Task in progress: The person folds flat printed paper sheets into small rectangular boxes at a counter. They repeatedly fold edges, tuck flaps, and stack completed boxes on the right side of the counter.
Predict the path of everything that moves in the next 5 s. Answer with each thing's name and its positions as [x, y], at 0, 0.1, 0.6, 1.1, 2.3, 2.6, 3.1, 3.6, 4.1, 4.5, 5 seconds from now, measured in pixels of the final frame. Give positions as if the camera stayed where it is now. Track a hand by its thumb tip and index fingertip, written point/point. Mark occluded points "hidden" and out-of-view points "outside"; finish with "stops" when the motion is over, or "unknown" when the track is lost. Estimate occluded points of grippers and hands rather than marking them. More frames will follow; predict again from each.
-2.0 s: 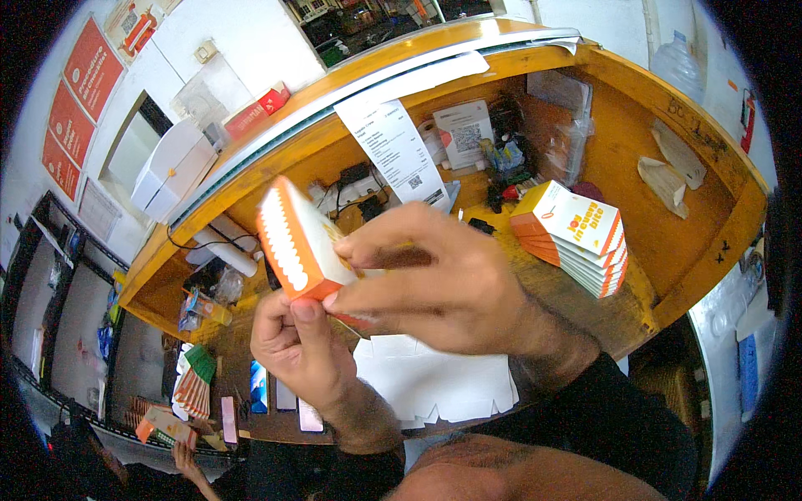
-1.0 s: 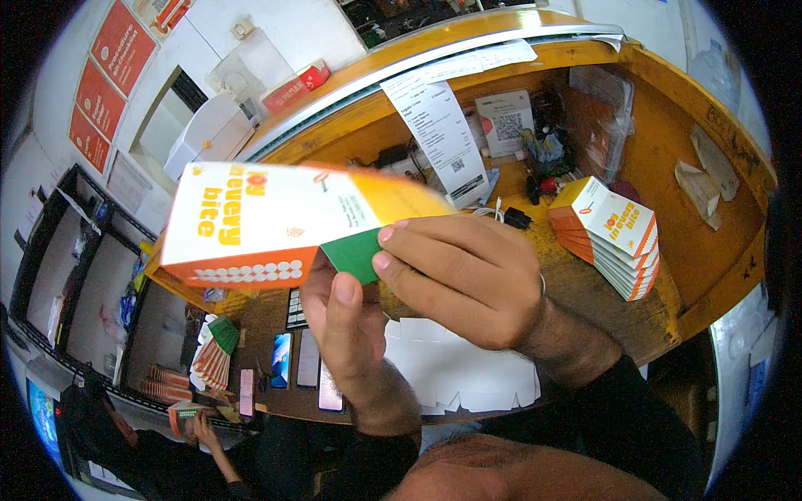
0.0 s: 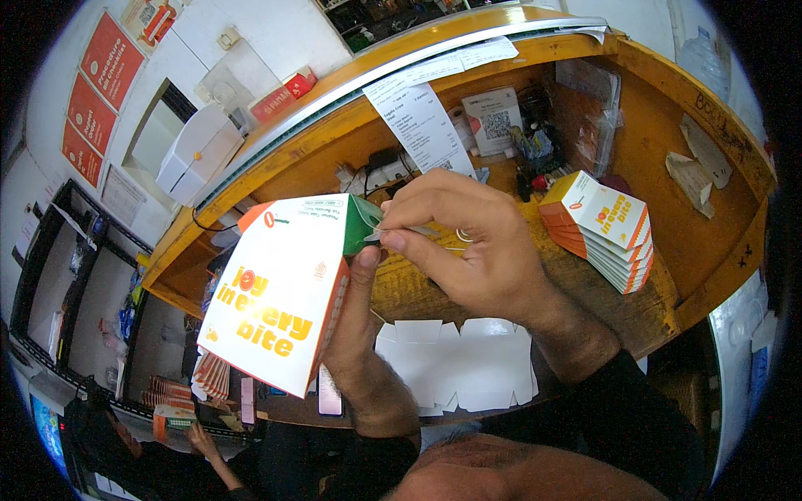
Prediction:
orange, yellow and green printed paper box: [291, 282] [293, 287] [293, 279] [326, 333] [271, 289] [295, 235] [284, 243] [319, 271] [293, 249] [284, 254] [306, 280]
left hand: [361, 247]/[283, 220] [364, 250]/[284, 225] [367, 252]/[312, 223] [319, 260]/[297, 234] [322, 263]/[304, 228] [439, 272]/[384, 219] [376, 238]/[362, 233] [368, 238]/[356, 225] [358, 228]/[365, 226] [358, 235]/[370, 231] [375, 252]/[363, 214]
right hand: [396, 243]/[389, 228] [396, 245]/[391, 232] [403, 254]/[395, 240] [380, 302]/[371, 273] [379, 271]/[370, 228] [405, 217]/[406, 207] [408, 215]/[409, 194] [400, 230]/[401, 209] [399, 230]/[400, 225] [396, 235]/[403, 232] [397, 233]/[398, 225]

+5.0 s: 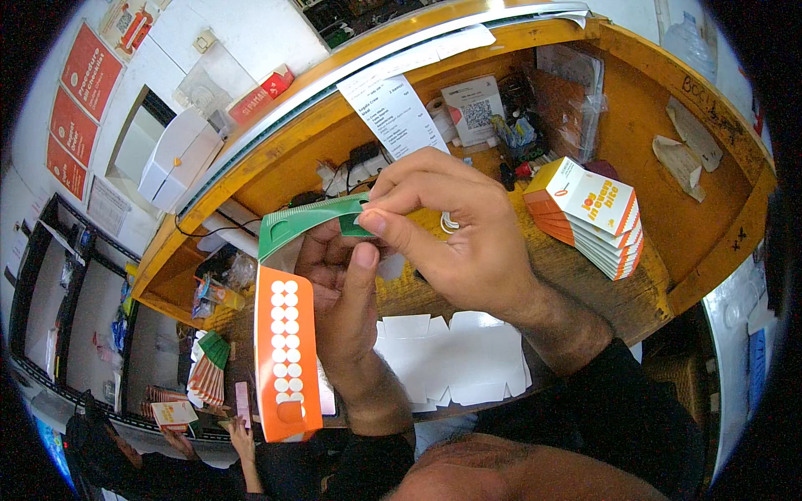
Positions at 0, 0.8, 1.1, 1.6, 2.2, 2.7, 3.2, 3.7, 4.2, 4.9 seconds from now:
orange, yellow and green printed paper box: [286, 282] [270, 302] [281, 288] [316, 270] [308, 216] [293, 231] [314, 222] [325, 218] [338, 208] [307, 248]
left hand: [355, 249]/[342, 211] [326, 271]/[303, 236] [292, 269]/[298, 230] [215, 298]/[239, 237] [333, 250]/[309, 245] [337, 251]/[316, 242] [349, 242]/[330, 233] [353, 241]/[337, 231] [367, 244]/[340, 215] [337, 259]/[317, 230]
right hand: [375, 230]/[376, 221] [362, 273]/[350, 257] [365, 283]/[352, 268] [384, 252]/[355, 222] [375, 244]/[369, 212] [368, 245]/[358, 221] [370, 224]/[371, 215] [383, 230]/[384, 223] [397, 232]/[398, 224] [369, 268]/[361, 243]

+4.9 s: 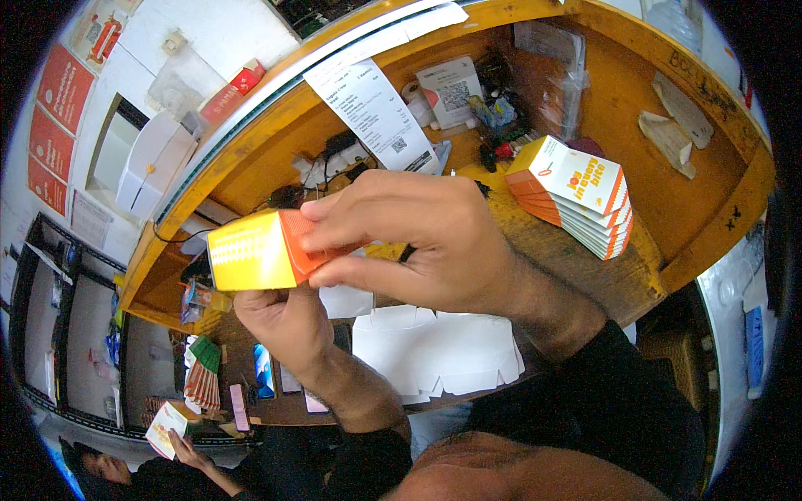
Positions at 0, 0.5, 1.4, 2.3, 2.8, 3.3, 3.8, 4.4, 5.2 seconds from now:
orange, yellow and green printed paper box: [276, 250] [280, 218] [314, 233] [304, 245] [314, 222] [321, 238] [294, 248] [301, 259] [267, 194]
left hand: [309, 259]/[287, 230] [290, 270]/[274, 228] [332, 251]/[277, 205] [329, 225]/[315, 204] [335, 219]/[338, 212] [337, 228]/[323, 205] [338, 251]/[305, 218] [346, 253]/[295, 224] [312, 248]/[286, 215]
right hand: [340, 267]/[329, 242] [337, 291]/[306, 264] [356, 220]/[347, 198] [358, 211]/[341, 201] [359, 195]/[362, 189] [357, 210]/[356, 202] [349, 247]/[338, 231] [336, 259]/[318, 170] [341, 263]/[325, 188]

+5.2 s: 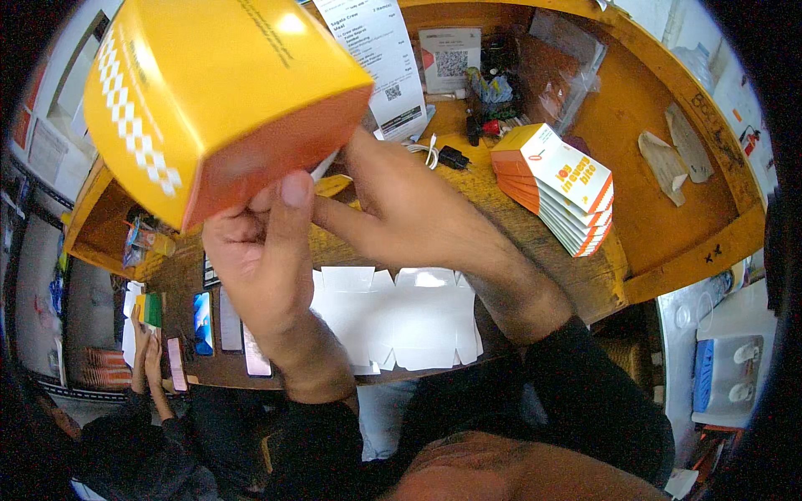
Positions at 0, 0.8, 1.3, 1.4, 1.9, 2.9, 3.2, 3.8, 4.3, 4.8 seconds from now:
orange, yellow and green printed paper box: [238, 113] [285, 105] [207, 140] [203, 148] [121, 223] [177, 178] [168, 169] [131, 242] [218, 281] [582, 51]
left hand: [284, 185]/[255, 142] [135, 215]/[181, 148] [187, 175]/[229, 150] [190, 167]/[233, 148] [167, 213]/[179, 203] [157, 187]/[167, 176] [123, 207]/[115, 191] [63, 321]/[62, 248] [103, 246]/[122, 196] [71, 350]/[71, 246]
right hand: [311, 210]/[307, 118] [321, 139]/[326, 122] [300, 141]/[299, 149] [293, 150]/[292, 147] [255, 218]/[284, 217] [250, 194]/[192, 209] [191, 134]/[175, 131] [256, 229]/[195, 240] [270, 230]/[206, 285] [578, 159]/[576, 105]

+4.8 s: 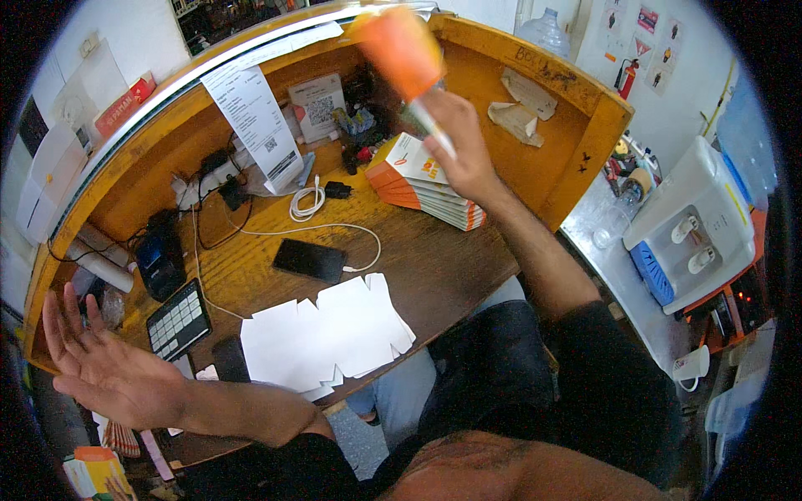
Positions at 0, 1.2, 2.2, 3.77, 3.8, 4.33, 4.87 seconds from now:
orange, yellow and green printed paper box: [403, 63] [411, 179] [417, 177] [408, 185] stops
left hand: [54, 382]/[45, 298] [62, 384]/[52, 306] [68, 381]/[65, 307] [74, 396]/[72, 320] [74, 395]/[73, 320] [85, 403]/[68, 316] [75, 385]/[79, 314]
right hand: [423, 146]/[411, 106] [441, 210]/[441, 163] [438, 213]/[445, 165] [417, 208]/[406, 172] [417, 208]/[405, 173] [412, 211]/[413, 170] [416, 211]/[434, 163]

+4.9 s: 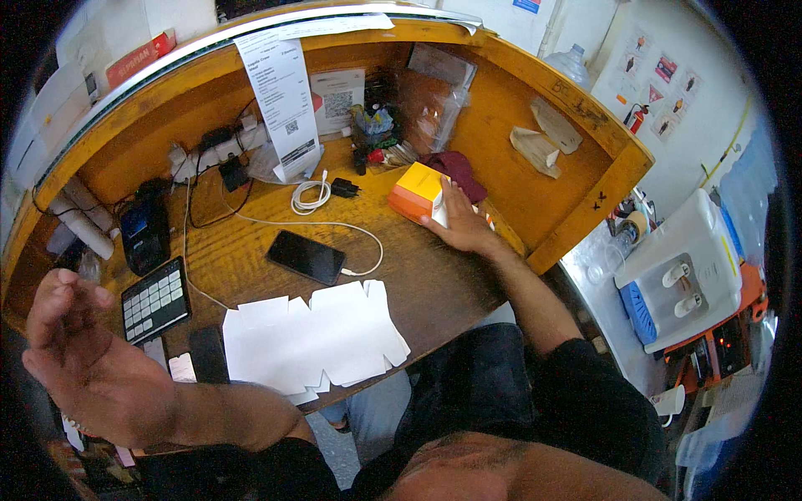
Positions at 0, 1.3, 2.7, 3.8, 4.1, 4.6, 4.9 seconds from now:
flat printed paper box sheet: [313, 338] [313, 338] [313, 338] [308, 334] [256, 263] [119, 240] [185, 183]
right hand: [421, 223]/[445, 177] [440, 228]/[458, 192] [353, 330]/[361, 283] [352, 291]/[340, 271] [335, 242]/[330, 220] [236, 317]/[187, 253] [277, 317]/[227, 242]

